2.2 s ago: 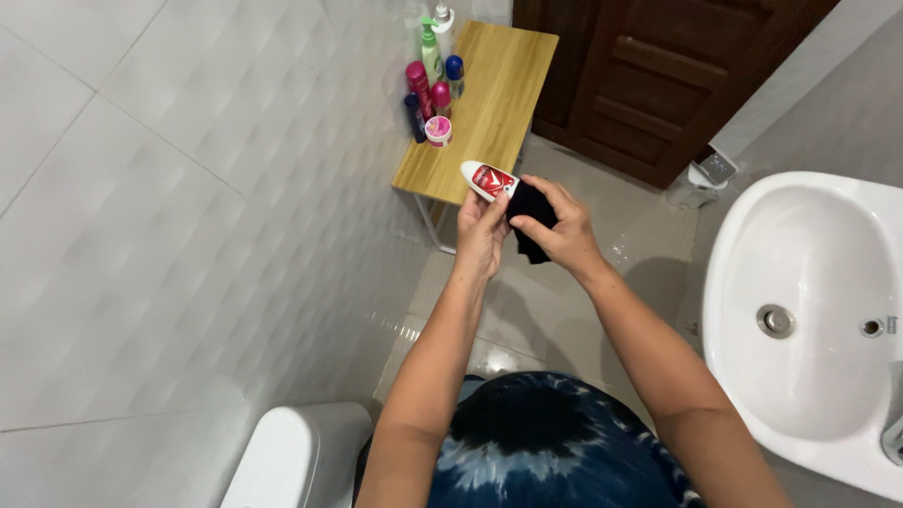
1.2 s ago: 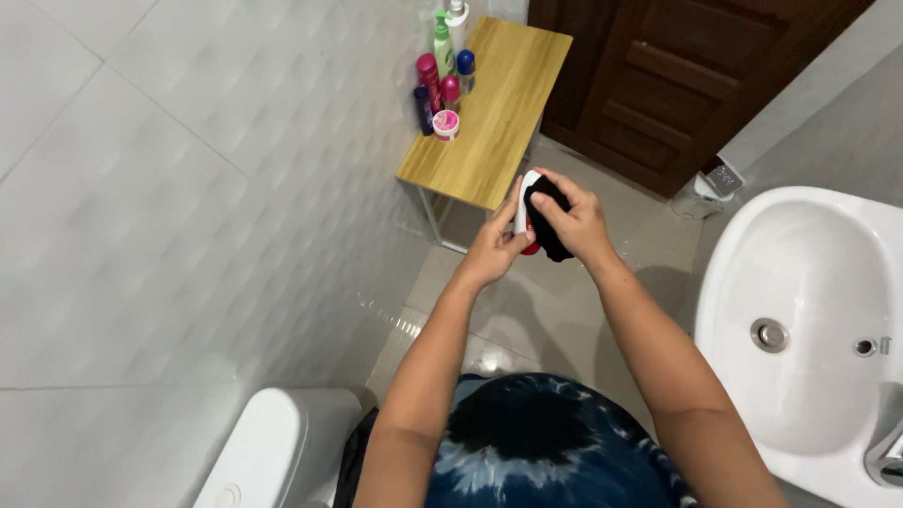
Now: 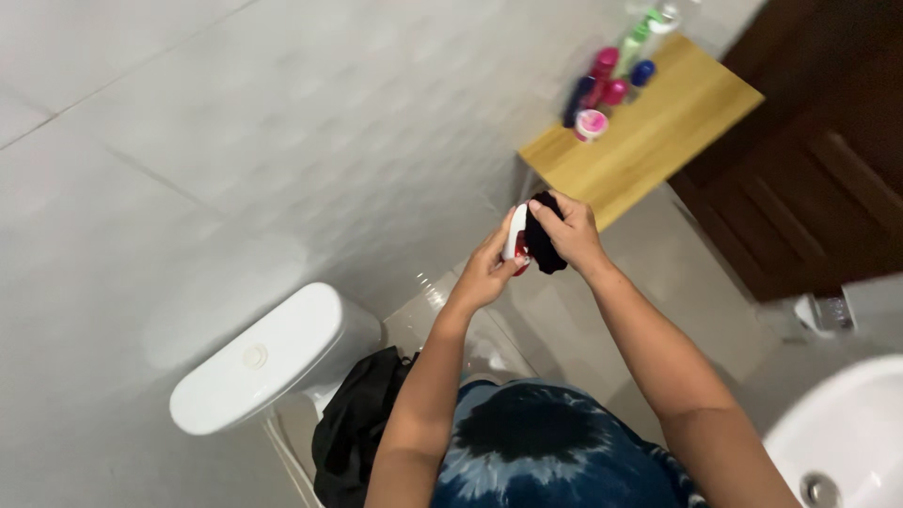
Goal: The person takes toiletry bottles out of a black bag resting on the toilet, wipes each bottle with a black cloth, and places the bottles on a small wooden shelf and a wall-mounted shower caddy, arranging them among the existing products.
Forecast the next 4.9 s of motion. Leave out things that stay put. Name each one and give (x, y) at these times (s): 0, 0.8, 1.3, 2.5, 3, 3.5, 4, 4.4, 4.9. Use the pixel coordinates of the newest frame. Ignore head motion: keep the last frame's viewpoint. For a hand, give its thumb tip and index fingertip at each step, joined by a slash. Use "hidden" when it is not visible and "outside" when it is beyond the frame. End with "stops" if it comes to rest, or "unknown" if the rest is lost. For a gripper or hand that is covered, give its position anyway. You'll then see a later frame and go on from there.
red and white roll-on deodorant: (516, 240) (287, 355) (288, 323) (606, 149) (599, 116) (634, 103) (664, 86) (638, 99) (626, 102)
black cloth: (545, 234) (312, 302) (279, 323) stops
left hand: (520, 260)/(511, 208) (315, 354)/(279, 351) (315, 333)/(289, 320) (588, 175)/(576, 149) (581, 147)/(574, 130) (614, 139)/(608, 115) (624, 146)/(610, 129) (612, 153)/(601, 138) (607, 155)/(598, 140)
right hand: (533, 204)/(532, 212) (314, 308)/(286, 286) (314, 318)/(299, 313) (596, 143)/(593, 134) (592, 113)/(590, 108) (624, 106)/(614, 98) (649, 100)/(650, 85) (624, 113)/(628, 98) (613, 118)/(616, 102)

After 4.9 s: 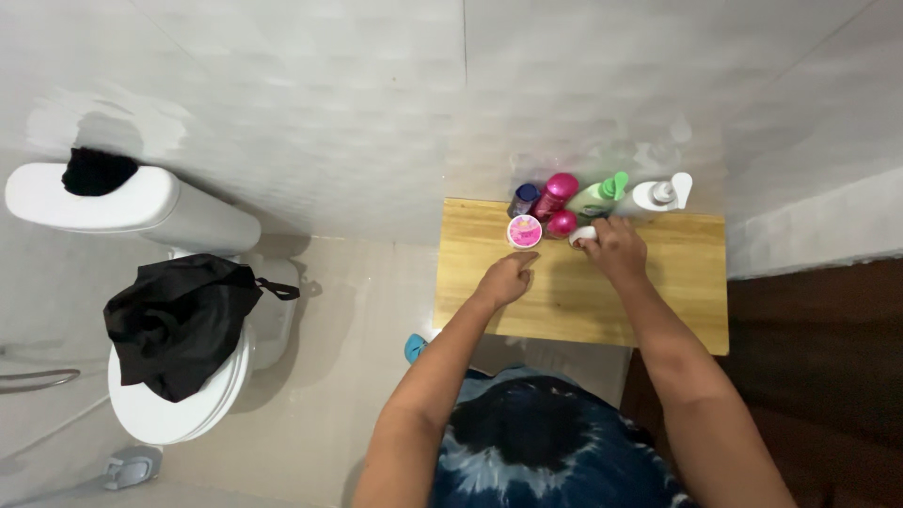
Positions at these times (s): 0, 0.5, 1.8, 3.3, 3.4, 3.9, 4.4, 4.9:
black fabric bag: (182, 323) (182, 323) (182, 323) (169, 324) (180, 321) (199, 318) (159, 337) (160, 337)
left hand: (531, 269)/(541, 248) (532, 267)/(544, 248) (438, 236)/(436, 230) (191, 330)/(195, 323) (197, 337)/(203, 337) (212, 357)/(215, 354) (113, 359)/(111, 367) (94, 379)/(80, 366)
right hand: (579, 240)/(593, 227) (577, 239)/(590, 232) (464, 228)/(465, 208) (182, 305)/(175, 295) (201, 309)/(193, 301) (207, 322)/(209, 318) (102, 294)/(83, 295) (139, 310)/(99, 303)

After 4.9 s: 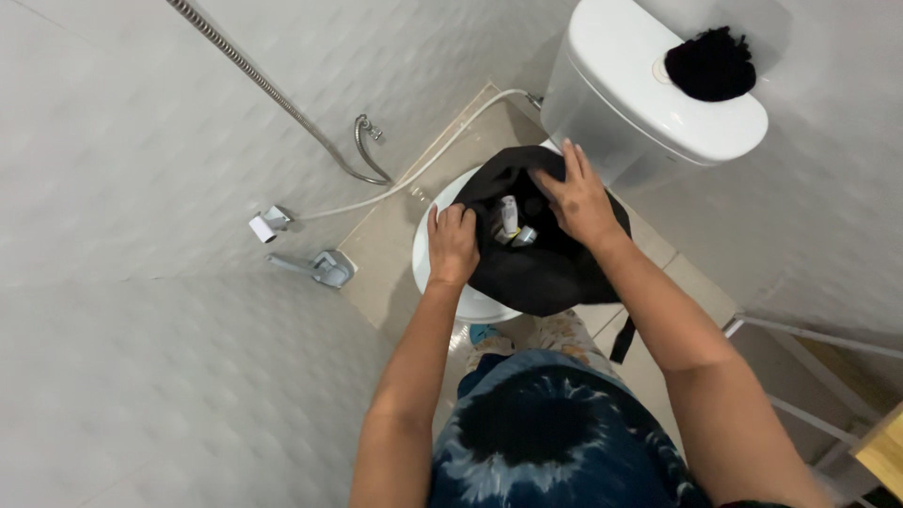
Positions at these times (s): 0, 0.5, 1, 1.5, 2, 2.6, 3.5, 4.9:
black cloth: (710, 65) (710, 65) (710, 65) (710, 65) (710, 65) (710, 65) (710, 65) (611, 114)
black fabric bag: (540, 234) (536, 222) (522, 223) (531, 222) (513, 227) (496, 229) (546, 245) (538, 243)
white bottle with blue label: hidden hidden hidden hidden hidden (439, 182) (528, 163) (570, 134)
left hand: (468, 232)/(472, 214) (533, 233)/(534, 229) (560, 184)/(551, 161) (580, 175)/(564, 157) (531, 215)/(518, 175) (453, 170)/(452, 157) (527, 146)/(547, 144) (552, 99)/(576, 93)
right hand: (559, 204)/(539, 174) (575, 221)/(587, 182) (562, 245)/(552, 215) (560, 235)/(572, 226) (552, 226)/(555, 229) (537, 220)/(522, 190) (567, 218)/(553, 203) (593, 145)/(609, 100)

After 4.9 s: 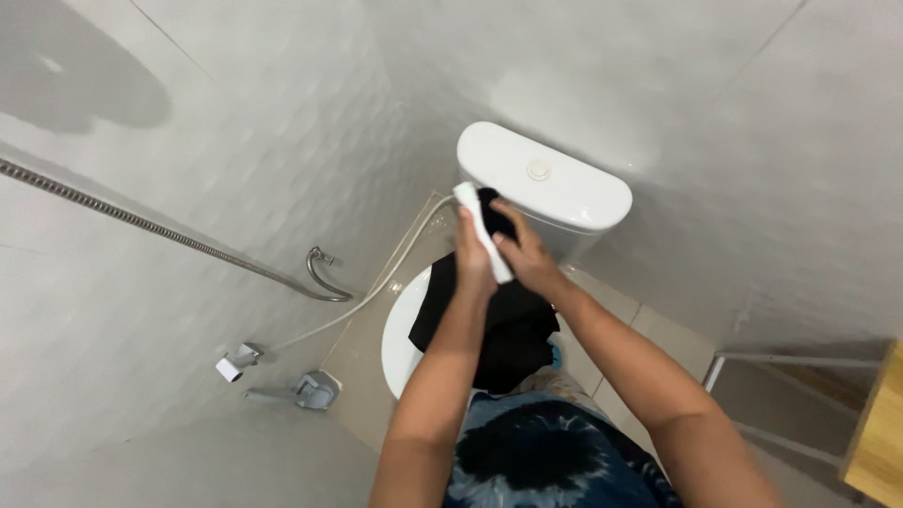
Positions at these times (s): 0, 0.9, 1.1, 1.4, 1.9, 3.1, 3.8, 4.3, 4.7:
black cloth: (495, 217) (517, 265) (529, 267) (479, 288) (462, 300) (489, 251) (485, 268) (479, 269) (463, 272)
white bottle with blue label: (483, 233) (492, 255) (494, 264) (460, 252) (435, 251) (460, 274) (455, 254) (434, 225) (426, 215)
left hand: (458, 210)/(480, 200) (489, 269)/(478, 224) (490, 277)/(478, 233) (460, 263)/(449, 231) (424, 263)/(416, 230) (441, 273)/(442, 241) (448, 267)/(433, 231) (419, 229)/(416, 200) (414, 217)/(418, 201)
right hand: (497, 240)/(501, 203) (499, 267)/(507, 235) (512, 252)/(511, 239) (489, 285)/(503, 240) (462, 282)/(469, 246) (479, 225)/(473, 209) (465, 252)/(466, 222) (457, 281)/(461, 245) (446, 279)/(459, 240)

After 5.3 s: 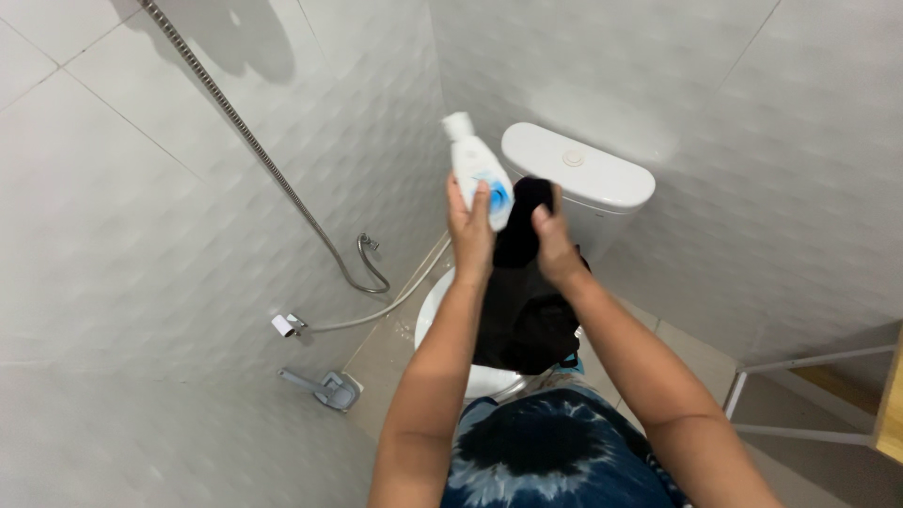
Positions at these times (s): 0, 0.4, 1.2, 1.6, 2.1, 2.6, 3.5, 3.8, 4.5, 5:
black cloth: (526, 219) (536, 183) (530, 228) (542, 200) (541, 211) (532, 225) (586, 217) (612, 158) stops
white bottle with blue label: (478, 172) (516, 193) (493, 196) (520, 196) (520, 217) (512, 205) (549, 188) (558, 171) (614, 201) (750, 244)
left hand: (474, 183)/(465, 162) (506, 196)/(505, 167) (508, 191)/(495, 172) (520, 201)/(511, 166) (525, 217)/(519, 190) (499, 192)/(500, 169) (552, 198)/(533, 161) (557, 183)/(539, 148) (605, 216)/(604, 200) (725, 256)/(727, 249)
right hand: (539, 205)/(540, 174) (537, 172)/(549, 142) (526, 216)/(528, 191) (537, 190)/(549, 162) (537, 195)/(540, 173) (521, 237)/(534, 189) (570, 202)/(585, 196) (594, 152)/(625, 132) (630, 178)/(638, 164) (765, 226)/(787, 229)

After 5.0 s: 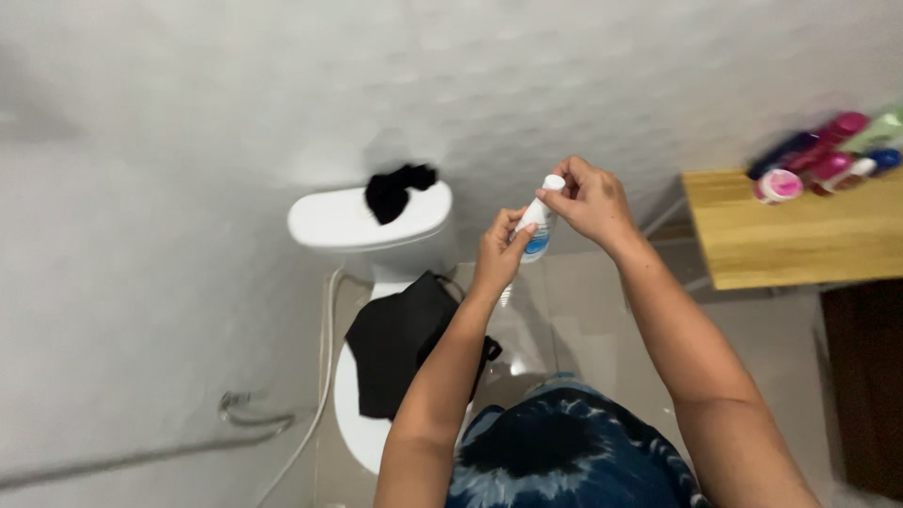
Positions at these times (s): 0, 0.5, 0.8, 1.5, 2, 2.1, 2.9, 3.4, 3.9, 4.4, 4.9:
white bottle with blue label: (538, 222) (689, 209) (732, 204) (740, 183) (739, 169) (738, 169) (739, 169) (749, 162) (749, 162) (749, 162) hidden
left hand: (533, 226)/(531, 217) (666, 217)/(669, 202) (688, 219)/(690, 208) (685, 215)/(682, 203) (693, 212)/(691, 196) (693, 211)/(691, 195) (689, 208)/(688, 192) (637, 209)/(633, 205) (553, 227)/(545, 231) (477, 310)/(474, 314) (448, 340)/(448, 341)
right hand: (540, 193)/(557, 185) (695, 196)/(714, 188) (739, 198)/(759, 189) (741, 184)/(757, 179) (736, 169)/(753, 165) (734, 169)/(750, 164) (735, 172)/(754, 157) (670, 183)/(682, 169) (564, 214)/(566, 206) (490, 289)/(483, 281) (466, 308)/(454, 306)

